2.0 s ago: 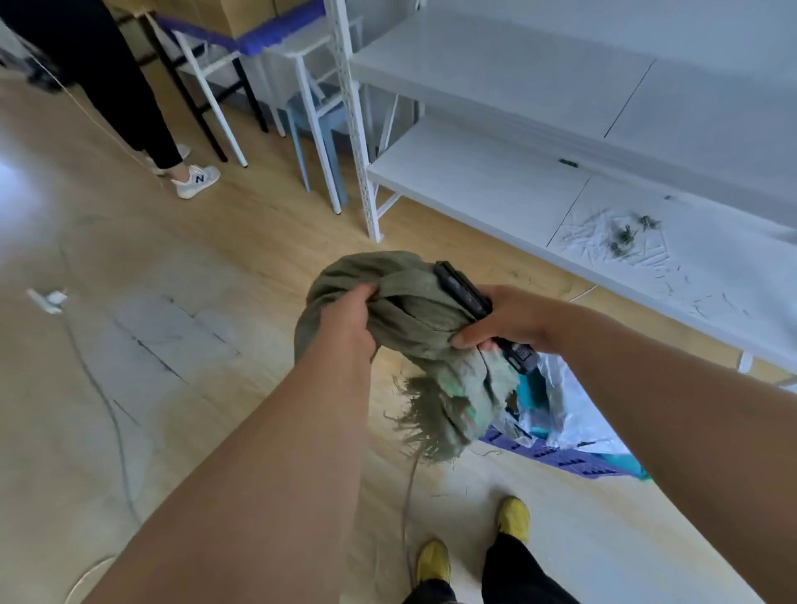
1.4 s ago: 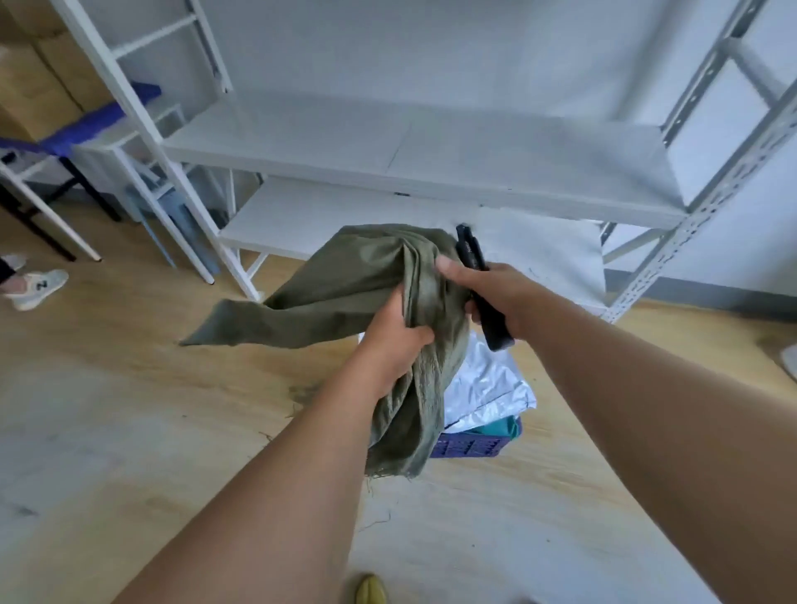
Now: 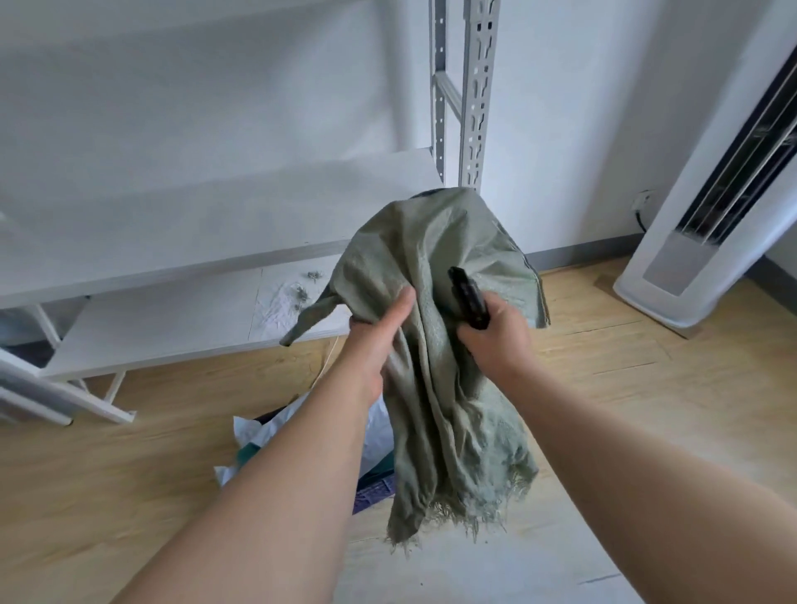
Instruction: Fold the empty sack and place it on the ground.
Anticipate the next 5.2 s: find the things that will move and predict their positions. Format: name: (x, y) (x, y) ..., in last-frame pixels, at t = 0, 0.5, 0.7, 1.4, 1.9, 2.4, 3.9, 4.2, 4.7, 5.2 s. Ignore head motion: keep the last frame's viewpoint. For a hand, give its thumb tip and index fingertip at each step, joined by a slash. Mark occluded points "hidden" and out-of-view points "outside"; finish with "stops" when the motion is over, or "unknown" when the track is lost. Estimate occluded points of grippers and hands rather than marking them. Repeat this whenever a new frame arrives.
green woven sack: (438, 349) (408, 324) (409, 312) (430, 310) (446, 331) (443, 361) (426, 358) (441, 383) (423, 343) (443, 414)
black utility knife: (470, 299) (501, 319) (490, 315) (589, 260) (475, 248) (488, 256) (453, 259) (441, 260) (479, 296) (534, 405)
left hand: (414, 280)/(397, 303) (385, 317)/(382, 315) (388, 325)/(389, 317) (294, 298)/(287, 302) (413, 274)/(408, 262) (397, 286)/(394, 243) (406, 312)/(399, 314) (450, 330)/(438, 332) (420, 340)/(414, 341) (388, 315)/(409, 318)
right hand: (463, 329)/(458, 315) (475, 282)/(481, 311) (473, 267)/(464, 292) (555, 266)/(573, 253) (471, 278)/(471, 269) (478, 283)/(479, 265) (416, 268)/(437, 264) (430, 282)/(442, 288) (443, 286)/(460, 290) (508, 369)/(519, 399)

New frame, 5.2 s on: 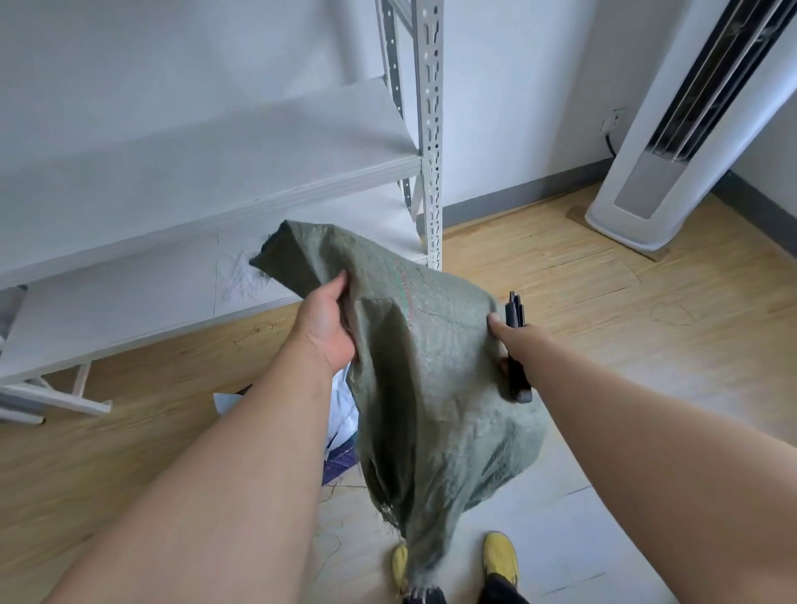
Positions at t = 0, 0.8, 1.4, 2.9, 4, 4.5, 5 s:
green woven sack: (423, 367) (438, 340) (407, 346) (415, 329) (452, 350) (455, 333) (433, 365)
black utility knife: (517, 346) (556, 292) (540, 295) (464, 239) (498, 268) (511, 254) (484, 258)
left hand: (352, 270)/(376, 271) (347, 291)/(329, 304) (310, 289)/(308, 294) (381, 238)/(379, 232) (414, 384)/(422, 338) (403, 319)/(401, 317) (400, 272)/(399, 264)
right hand: (488, 312)/(501, 341) (526, 275)/(537, 278) (510, 305)/(521, 289) (436, 275)/(462, 223) (499, 251)/(493, 249) (512, 237)/(508, 236) (439, 251)/(462, 247)

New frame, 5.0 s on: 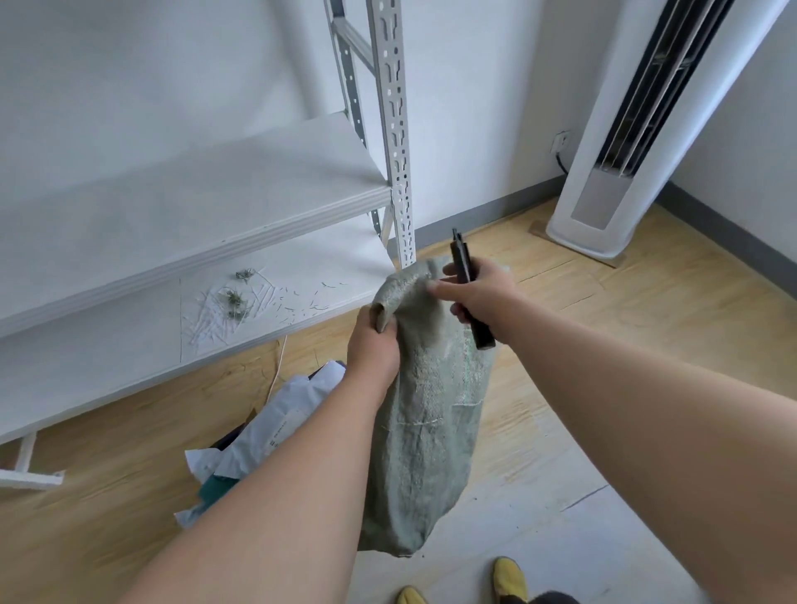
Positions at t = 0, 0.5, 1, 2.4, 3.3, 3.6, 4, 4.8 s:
green woven sack: (430, 405) (467, 377) (523, 291) (516, 217) (516, 183) (498, 197) (464, 201) (428, 270)
black utility knife: (471, 289) (513, 255) (578, 194) (584, 182) (588, 153) (565, 174) (532, 173) (474, 239)
left hand: (387, 310)/(384, 301) (513, 292)/(496, 278) (541, 282)/(515, 267) (524, 191)/(508, 209) (519, 132)/(516, 136) (496, 145)/(490, 152) (499, 172)/(504, 166) (456, 247)/(440, 245)
right hand: (425, 287)/(447, 279) (484, 253)/(496, 256) (556, 176)/(558, 178) (561, 177)/(571, 181) (567, 144)/(572, 156) (546, 159)/(546, 177) (510, 150)/(517, 166) (462, 241)/(458, 251)

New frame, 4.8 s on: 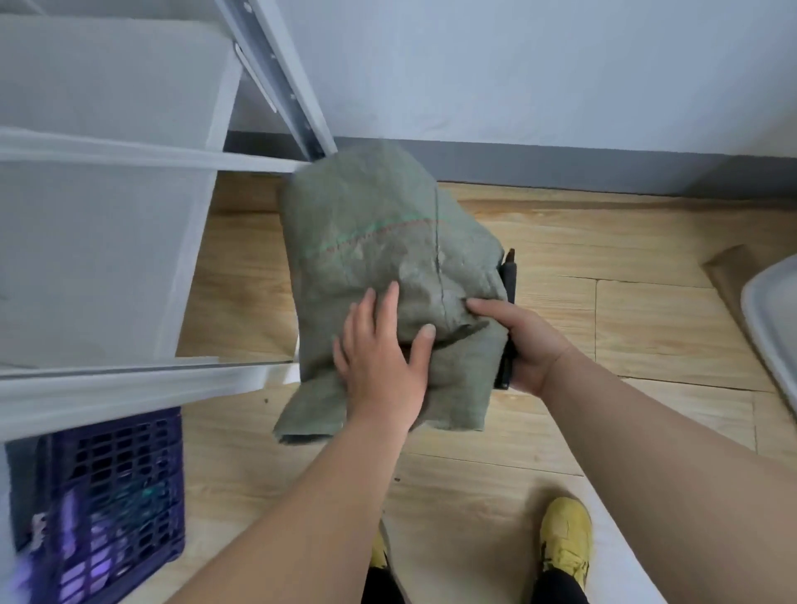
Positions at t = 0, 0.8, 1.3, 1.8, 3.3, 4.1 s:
green woven sack: (386, 280) (405, 305) (414, 311) (393, 330) stops
black utility knife: (507, 318) (419, 301) (438, 334) (422, 336) hidden hidden
left hand: (426, 323)/(392, 282) (384, 371)/(387, 331) (395, 370)/(403, 337) (369, 399)/(377, 354) unknown
right hand: (461, 312)/(446, 312) (435, 315)/(419, 282) (444, 351)/(439, 317) (422, 354)/(419, 334) unknown

